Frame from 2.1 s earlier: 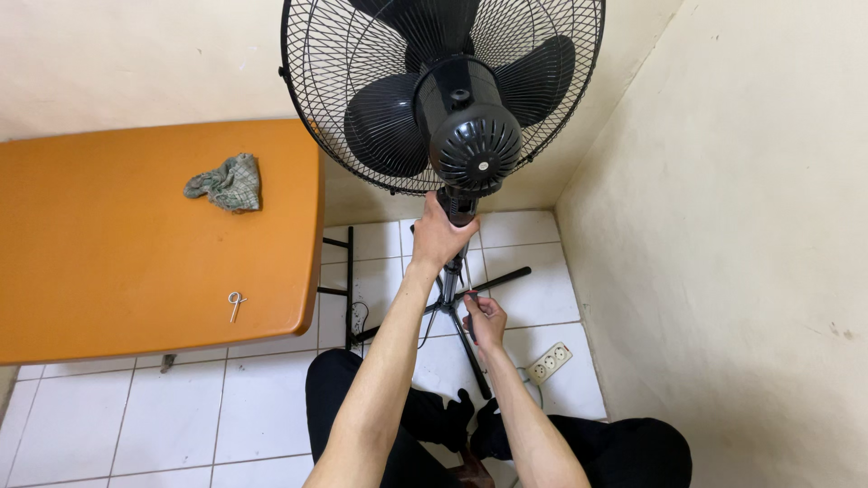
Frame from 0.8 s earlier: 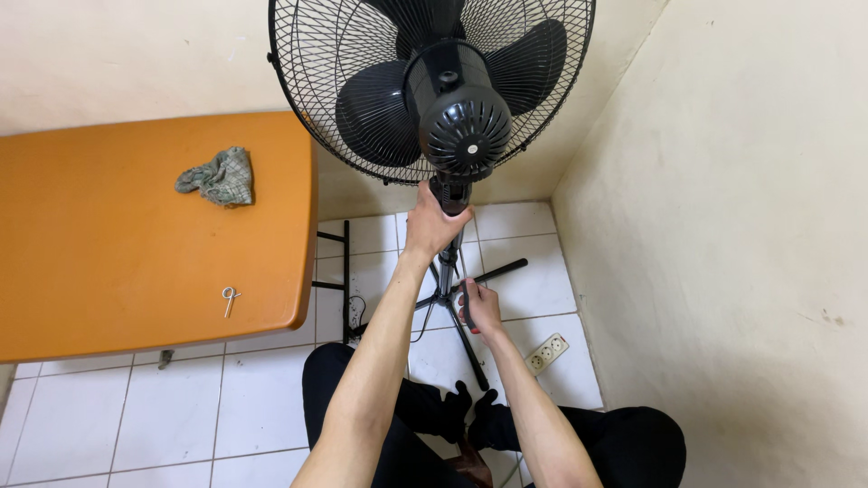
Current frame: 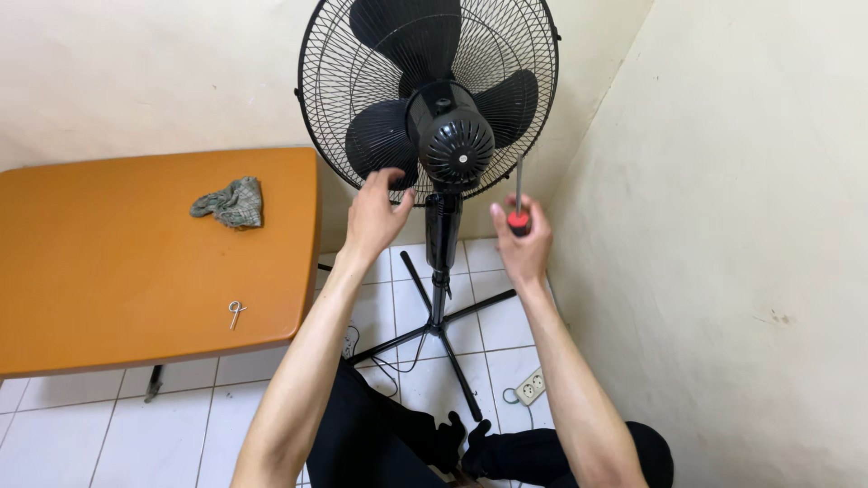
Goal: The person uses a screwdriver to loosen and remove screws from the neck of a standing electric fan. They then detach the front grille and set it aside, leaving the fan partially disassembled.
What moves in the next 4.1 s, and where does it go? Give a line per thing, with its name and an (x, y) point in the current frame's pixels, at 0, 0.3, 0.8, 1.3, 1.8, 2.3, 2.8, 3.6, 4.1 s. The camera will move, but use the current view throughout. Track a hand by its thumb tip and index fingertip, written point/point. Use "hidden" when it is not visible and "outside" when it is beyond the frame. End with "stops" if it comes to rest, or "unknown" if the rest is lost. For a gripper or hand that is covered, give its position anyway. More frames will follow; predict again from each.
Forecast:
screwdriver with black and red handle: (518, 210) (427, 128) (437, 172) (456, 184) (467, 181) (465, 177) (513, 182) (295, 262) (272, 273)
left hand: (409, 195)/(397, 177) (388, 149)/(379, 128) (386, 186)/(374, 153) (460, 139)/(456, 123) (453, 134)/(444, 122) (455, 133)/(445, 128) (435, 153)/(419, 121) (290, 265)/(268, 246) (279, 280)/(259, 263)
right hand: (495, 211)/(506, 206) (412, 137)/(453, 83) (431, 172)/(470, 133) (447, 184)/(474, 145) (448, 188)/(474, 147) (449, 182)/(470, 145) (480, 186)/(509, 162) (317, 266)/(321, 248) (298, 275)/(307, 258)

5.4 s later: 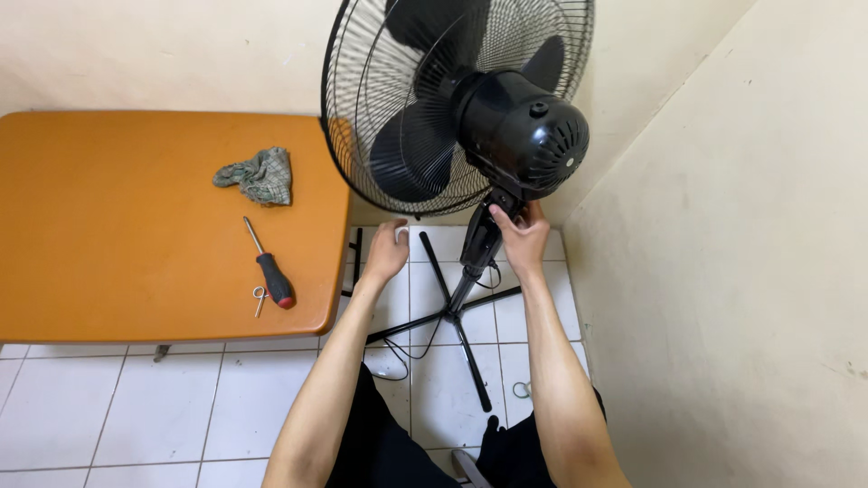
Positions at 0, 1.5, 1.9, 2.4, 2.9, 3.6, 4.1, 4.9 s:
black standing fan: (495, 119) (487, 243) (514, 251) (493, 196) (499, 152) (500, 168) (487, 207) (467, 169)
left hand: (403, 229)/(402, 217) (485, 145)/(452, 93) (559, 173)/(514, 111) (552, 204)/(503, 74) (573, 149)/(533, 33) (485, 255)/(479, 228) (452, 272)/(453, 253) (423, 246)/(391, 187)
right hand: (493, 205)/(511, 184) (608, 321)/(643, 230) (644, 366)/(652, 340) (552, 297)/(656, 276) (569, 236)/(654, 205) (483, 286)/(512, 263) (462, 307)/(477, 279) (454, 315)/(474, 266)

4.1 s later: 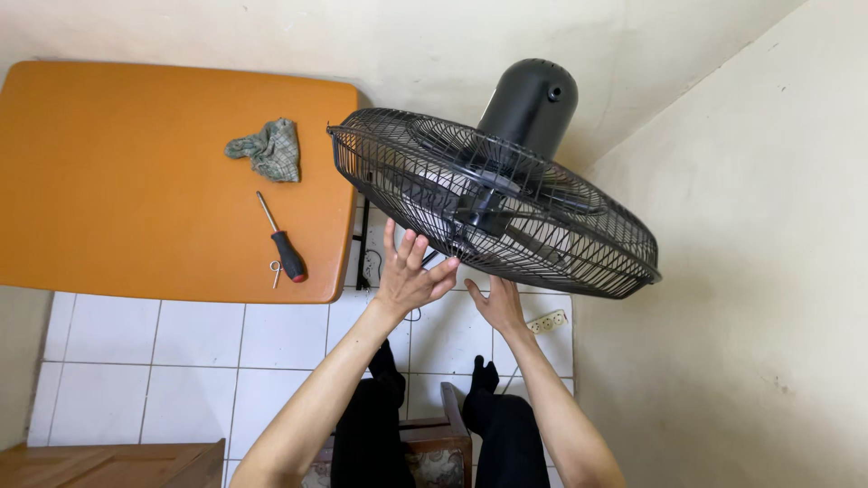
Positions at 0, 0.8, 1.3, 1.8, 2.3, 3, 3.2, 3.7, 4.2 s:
black standing fan: (495, 190) (473, 195) stops
left hand: (457, 267)/(458, 262) (428, 275)/(398, 230) (474, 265)/(466, 197) (480, 273)/(469, 209) (484, 273)/(474, 210) (469, 284)/(453, 229) (440, 286)/(424, 242) (411, 285)/(398, 254) (422, 286)/(412, 257)
right hand: (466, 287)/(482, 261) (455, 340)/(475, 304) (491, 283)/(540, 226) (501, 272)/(543, 221) (501, 277)/(546, 225) (498, 284)/(534, 253) (476, 283)/(495, 255) (442, 282)/(451, 254) (457, 244)/(449, 227)

